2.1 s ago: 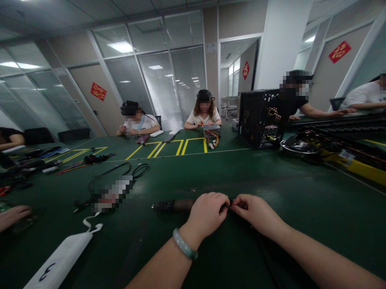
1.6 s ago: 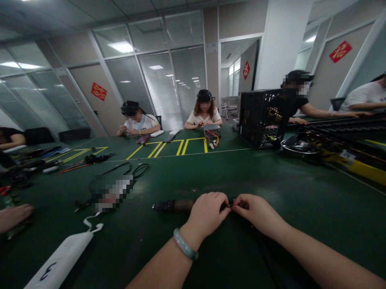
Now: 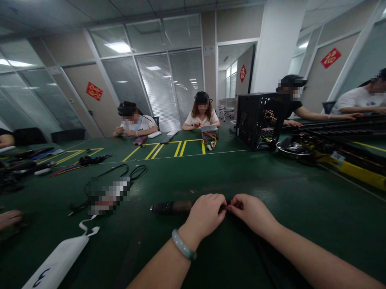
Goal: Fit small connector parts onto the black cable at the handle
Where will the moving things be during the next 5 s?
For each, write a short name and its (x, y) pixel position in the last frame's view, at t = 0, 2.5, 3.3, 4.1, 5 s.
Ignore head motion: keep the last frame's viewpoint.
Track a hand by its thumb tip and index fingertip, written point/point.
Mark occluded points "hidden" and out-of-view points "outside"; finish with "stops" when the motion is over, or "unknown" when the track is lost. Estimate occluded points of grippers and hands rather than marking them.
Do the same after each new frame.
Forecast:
left hand: (225, 211)/(227, 207) (225, 212)/(229, 204) (218, 200)/(221, 188) (226, 208)/(223, 190) (218, 205)/(218, 194)

